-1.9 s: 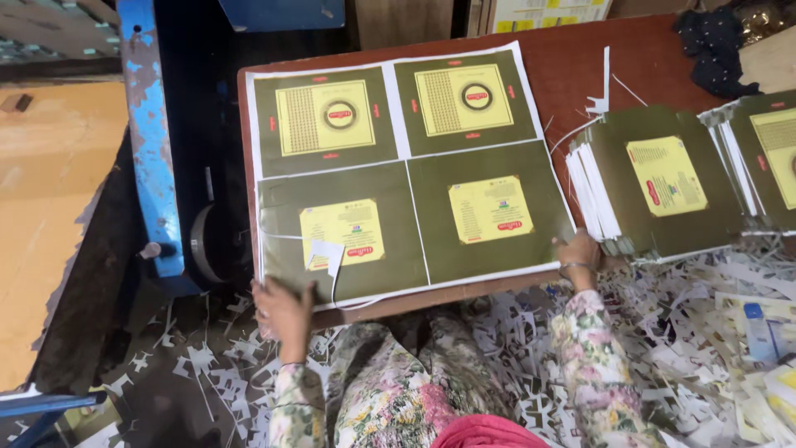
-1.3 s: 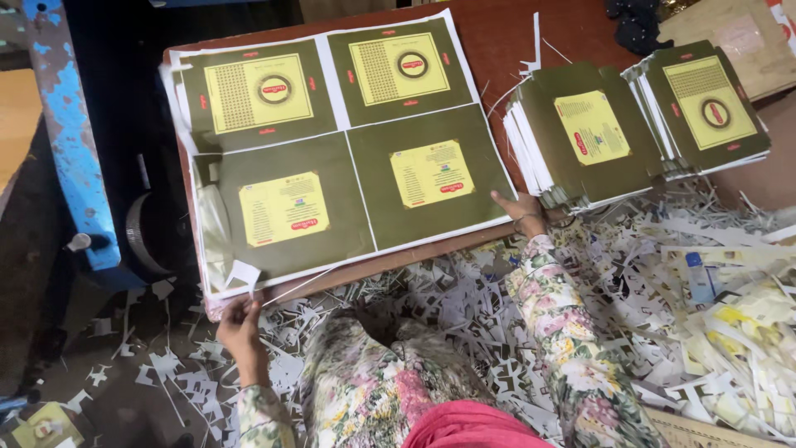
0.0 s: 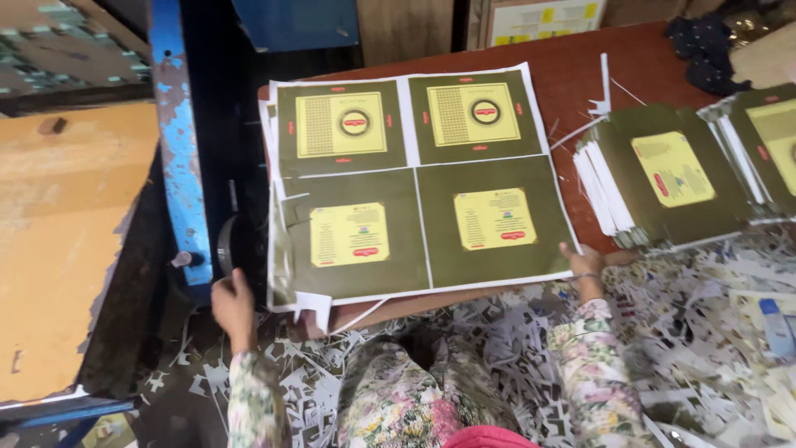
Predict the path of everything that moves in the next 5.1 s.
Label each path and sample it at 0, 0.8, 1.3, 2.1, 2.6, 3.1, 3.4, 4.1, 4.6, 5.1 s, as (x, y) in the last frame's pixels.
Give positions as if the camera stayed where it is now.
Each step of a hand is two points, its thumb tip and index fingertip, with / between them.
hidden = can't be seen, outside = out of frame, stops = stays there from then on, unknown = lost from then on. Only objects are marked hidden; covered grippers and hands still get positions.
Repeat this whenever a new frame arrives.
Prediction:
large bunch of white paper trim strips: hidden hidden hidden (511, 70) (516, 86) (526, 98) (509, 78) (501, 93) (498, 94) (525, 90)
left hand: (243, 273)/(240, 284) (372, 194)/(345, 167) (466, 238)/(481, 238) (490, 81)/(473, 54) (500, 69)/(480, 52) (472, 54)/(466, 63) (471, 54)/(466, 65) (468, 46)/(463, 65) (465, 51)/(463, 69) (462, 52)/(461, 69)
right hand: (556, 241)/(562, 244) (574, 254)/(541, 217) unknown

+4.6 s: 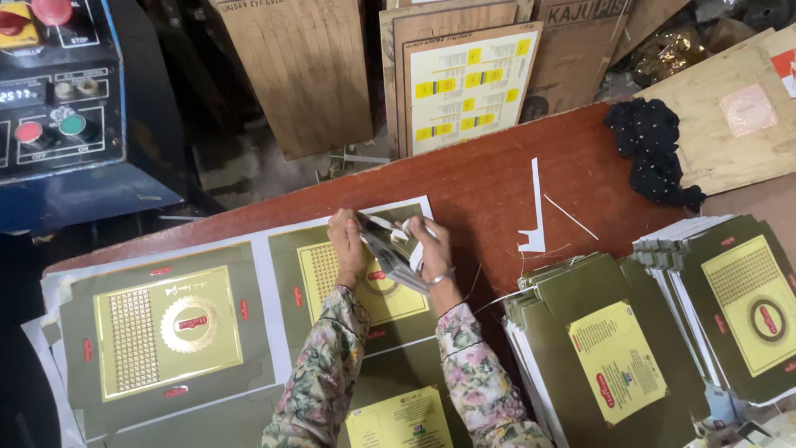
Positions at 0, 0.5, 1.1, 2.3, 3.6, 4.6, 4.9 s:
large bunch of white paper trim strips: (408, 246) (439, 245) (435, 245) (447, 269) (466, 289) (475, 312) (496, 322)
left hand: (352, 218)/(356, 230) (350, 214)/(355, 225) (353, 216)/(359, 228) (342, 217)/(353, 220) (337, 214)/(356, 221) (338, 186)/(353, 207) (393, 234)/(374, 207)
right hand: (421, 221)/(418, 222) (437, 208)/(442, 193) (436, 217)/(445, 211) (489, 317)/(490, 332) (468, 350)/(480, 336) outside (526, 344)/(512, 341)

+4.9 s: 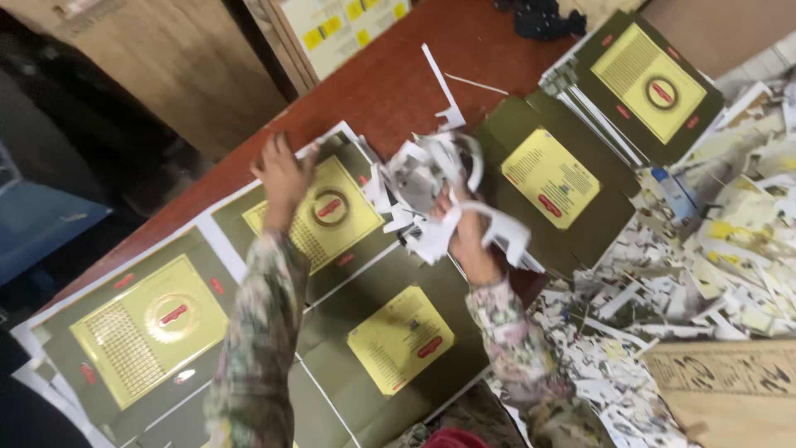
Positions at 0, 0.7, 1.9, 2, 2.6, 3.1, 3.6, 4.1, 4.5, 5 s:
large bunch of white paper trim strips: (442, 199) (355, 295) hidden hidden hidden hidden hidden hidden hidden hidden
bunch of white paper trim strips: hidden hidden (374, 142) (375, 156) (448, 283) (402, 268) hidden hidden hidden hidden
left hand: (315, 152)/(287, 137) (371, 247)/(353, 222) (389, 245)/(369, 218) (385, 236)/(364, 212) (380, 201)/(357, 175) (375, 203)/(351, 181) (375, 196)/(349, 176) (395, 201)/(358, 176) (505, 234)/(480, 222) (523, 210)/(513, 208)
right hand: (460, 189)/(450, 194) (450, 275)/(445, 273) (402, 187)/(372, 157) (399, 184)/(379, 163) (447, 259)/(438, 262) (414, 298)/(420, 298) (554, 399)/(555, 386) (638, 213)/(617, 215) (612, 178)/(636, 167) (606, 164)/(615, 168)

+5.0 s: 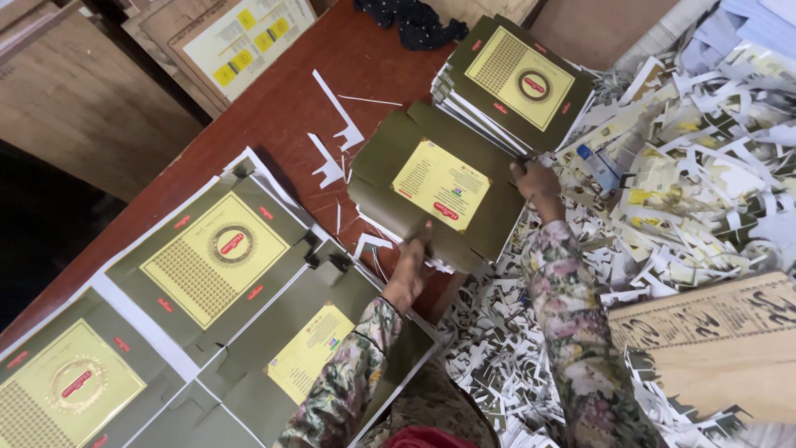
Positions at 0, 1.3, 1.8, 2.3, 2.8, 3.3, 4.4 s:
small bunch of white paper trim strips: hidden (276, 170) (283, 154) (465, 311) hidden hidden hidden
left hand: (429, 227)/(426, 225) (266, 242)/(238, 236) (268, 241)/(240, 236) (270, 245)/(241, 238) stops
right hand: (513, 165)/(525, 166) (268, 187)/(291, 187) (272, 168)/(271, 171) (466, 349)/(468, 342) (387, 283)/(385, 259) (317, 254)/(321, 242) (248, 177)/(223, 169)

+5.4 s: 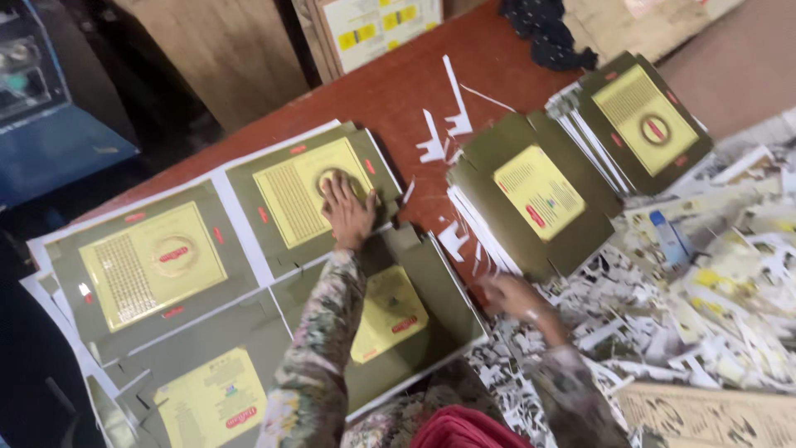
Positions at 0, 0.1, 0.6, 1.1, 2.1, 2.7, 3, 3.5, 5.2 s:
left hand: (376, 194)/(346, 175) (394, 212)/(367, 186) (430, 272)/(418, 242) (453, 298)/(457, 281) (460, 302)/(461, 285) (459, 304)/(461, 294) (459, 301)/(461, 291) (458, 299)/(461, 288) (464, 296)/(464, 286)
right hand: (485, 290)/(484, 284) (472, 270)/(467, 253) (496, 322)/(497, 319) (455, 316)/(473, 317) (436, 419)/(437, 424) (448, 314)/(463, 313) (457, 313)/(474, 315) (458, 317)/(470, 319) (450, 402)/(437, 401)

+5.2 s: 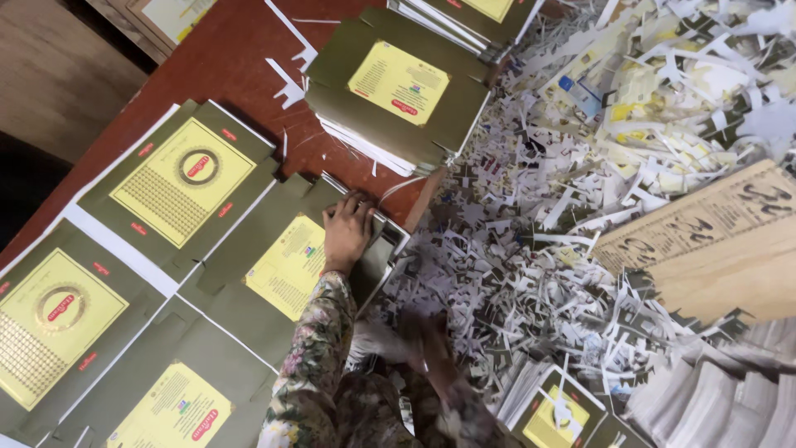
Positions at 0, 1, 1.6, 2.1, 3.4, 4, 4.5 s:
long white paper edge strips: hidden hidden hidden (364, 303) (359, 305) (353, 321) (371, 313)
left hand: (371, 212)/(370, 204) (364, 213)/(364, 205) (364, 215)/(365, 206) (336, 242)/(319, 214) (265, 346)/(259, 321) (297, 328)/(265, 303) (335, 322)/(310, 278)
right hand: (412, 315)/(400, 321) (423, 322)/(425, 301) (401, 232)/(382, 216) (407, 332)/(404, 319) (303, 354)/(302, 350) (310, 353)/(301, 355) (320, 363)/(324, 358)

